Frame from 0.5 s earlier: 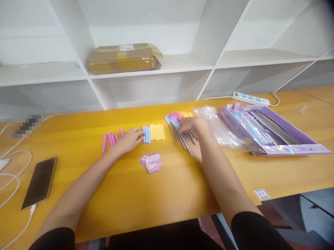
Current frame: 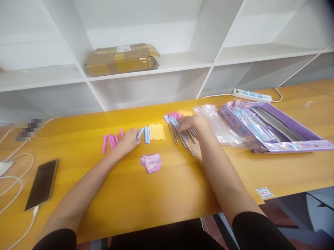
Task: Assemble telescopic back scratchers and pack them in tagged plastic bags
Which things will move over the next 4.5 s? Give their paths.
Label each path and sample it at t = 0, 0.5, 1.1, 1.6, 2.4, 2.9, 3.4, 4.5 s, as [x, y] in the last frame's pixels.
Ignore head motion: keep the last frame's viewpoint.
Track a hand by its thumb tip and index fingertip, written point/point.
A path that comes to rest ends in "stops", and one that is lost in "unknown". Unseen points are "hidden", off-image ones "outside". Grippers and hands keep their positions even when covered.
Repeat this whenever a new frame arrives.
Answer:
light blue handle sleeve: [140, 134] [134, 131] [119, 124] [116, 128] [112, 128] [111, 127] [109, 131] [106, 133]
telescopic metal scratcher with blue claw: [185, 140] [185, 128] [187, 91] [162, 102] [159, 102] [156, 103] [156, 111] [150, 115]
left hand: [137, 139]/[139, 137] [133, 133]/[133, 134] [122, 125]/[122, 131] [122, 128]/[124, 134] [118, 129]/[126, 115] [116, 128]/[124, 117] [116, 133]/[124, 122] [117, 135]/[124, 125]

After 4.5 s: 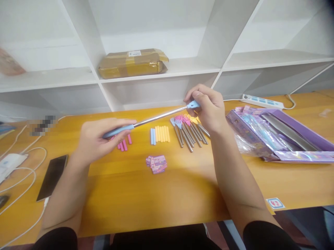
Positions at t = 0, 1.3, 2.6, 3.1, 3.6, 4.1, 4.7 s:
light blue handle sleeve: [119, 131] [120, 132] [128, 135] [129, 136] [131, 127] [132, 127] hidden
telescopic metal scratcher with blue claw: [168, 114] [163, 117] [154, 126] [153, 129] [148, 122] [147, 125] [147, 102]
left hand: [128, 133]/[135, 124] [131, 133]/[135, 125] [140, 135]/[144, 130] [140, 136]/[144, 130] [134, 131]/[138, 125] [132, 132]/[139, 125] [90, 115]/[96, 112]
right hand: [192, 90]/[186, 103] [181, 98]/[178, 110] [162, 112]/[161, 124] [160, 113]/[160, 127] [159, 121]/[153, 121] [155, 125]/[157, 126] [196, 93]/[198, 100]

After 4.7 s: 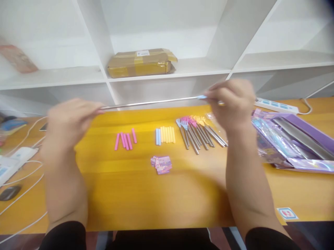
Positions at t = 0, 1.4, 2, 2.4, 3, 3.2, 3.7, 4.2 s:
light blue handle sleeve: hidden [75, 106] [79, 108] [87, 109] [143, 126] [143, 126] [140, 127] [138, 127]
telescopic metal scratcher with blue claw: [156, 102] [178, 96] [181, 97] [176, 98] [159, 123] stops
left hand: [100, 112]/[106, 110] [77, 110]/[79, 104] [79, 112]/[84, 105] [87, 115]/[94, 108] [135, 129]/[143, 127] [136, 129]/[144, 128] [133, 130]/[138, 129] [133, 131]/[129, 136]
right hand: [206, 94]/[208, 101] [260, 89]/[267, 84] [269, 85]/[271, 87] [250, 86]/[254, 87] [174, 116]/[178, 126] [173, 117]/[177, 127] [171, 120]/[175, 129] [176, 117]/[180, 127]

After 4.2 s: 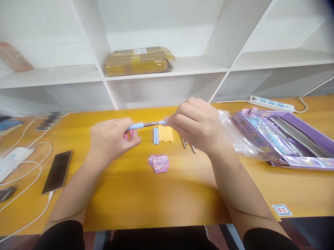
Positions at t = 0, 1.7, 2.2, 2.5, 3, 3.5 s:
light blue handle sleeve: [134, 126] [68, 111] [65, 111] [62, 111] [111, 114] [132, 127]
telescopic metal scratcher with blue claw: [154, 124] [178, 96] [178, 95] [174, 96] [165, 103] [151, 126]
left hand: [129, 131]/[125, 136] [69, 119]/[52, 124] [67, 120]/[50, 124] [62, 120]/[46, 125] [111, 121]/[104, 126] [128, 131]/[121, 136]
right hand: [172, 116]/[175, 126] [269, 81]/[274, 82] unknown

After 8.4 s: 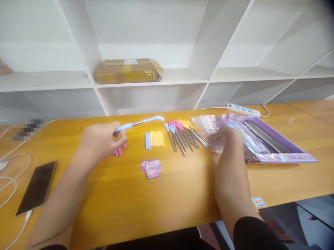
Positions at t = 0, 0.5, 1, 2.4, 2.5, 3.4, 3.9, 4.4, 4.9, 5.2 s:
light blue handle sleeve: [122, 128] [122, 116] [145, 141] hidden hidden [161, 137] [146, 129] [141, 132] [134, 129] [127, 128]
telescopic metal scratcher with blue claw: [142, 122] [134, 102] [153, 132] [142, 135] [142, 134] [142, 132] [118, 121] [111, 122] [102, 117] [99, 114]
clear plastic bag: [211, 133] [224, 128] [159, 131] [88, 130] [92, 129] [115, 124] [86, 115] [92, 115] [86, 111] [103, 115]
left hand: [118, 132]/[113, 138] [121, 124]/[126, 113] [157, 147]/[158, 149] [106, 115]/[107, 123] [109, 116]/[111, 123] [133, 128]/[129, 123] [105, 114]/[106, 114] [127, 124]/[130, 124] [126, 123]/[129, 123] [139, 130]/[141, 131]
right hand: [208, 126]/[216, 130] [224, 114]/[223, 115] [149, 127]/[157, 125] [152, 137]/[152, 149] [150, 136]/[153, 149] [149, 138]/[145, 124] [154, 132]/[164, 144] [148, 137]/[155, 147] [152, 136]/[152, 141] [145, 137]/[151, 131]

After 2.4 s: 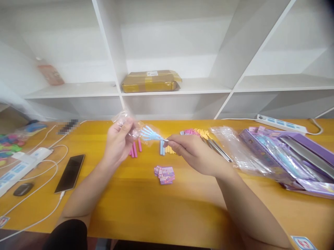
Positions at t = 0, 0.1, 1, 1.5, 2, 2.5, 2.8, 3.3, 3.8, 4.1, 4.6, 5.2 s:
light blue handle sleeve: hidden hidden [178, 143] [164, 134] [160, 136] [153, 133] [147, 131] [145, 126] [143, 126] [146, 128] [156, 134] [156, 134]
telescopic metal scratcher with blue claw: [160, 138] [161, 138] [161, 136] [141, 125] [135, 124] [129, 120] [127, 117] [132, 111] [129, 111] [134, 110] [145, 113] [140, 112]
clear plastic bag: [132, 128] [134, 128] [144, 126] [132, 118] [130, 118] [127, 115] [133, 119] [139, 118] [139, 122] [145, 120] [149, 117] [142, 113]
left hand: [134, 118]/[133, 125] [136, 119]/[135, 126] [153, 131]/[150, 127] [133, 118]/[132, 118] [148, 127]/[151, 128] [148, 126]/[149, 127] [158, 134]/[160, 135] [159, 133]/[157, 131] [150, 126]/[149, 129] [154, 129]/[152, 130] [163, 142]/[165, 141] [167, 147]/[165, 138]
right hand: [170, 141]/[169, 153] [168, 140]/[169, 153] [166, 142]/[164, 129] [172, 137]/[181, 150] [166, 141]/[171, 152] [170, 141]/[169, 145] [163, 141]/[168, 136] [159, 143]/[161, 132] [167, 150]/[163, 143] [171, 146]/[170, 148] [168, 142]/[167, 144] [166, 141]/[168, 130]

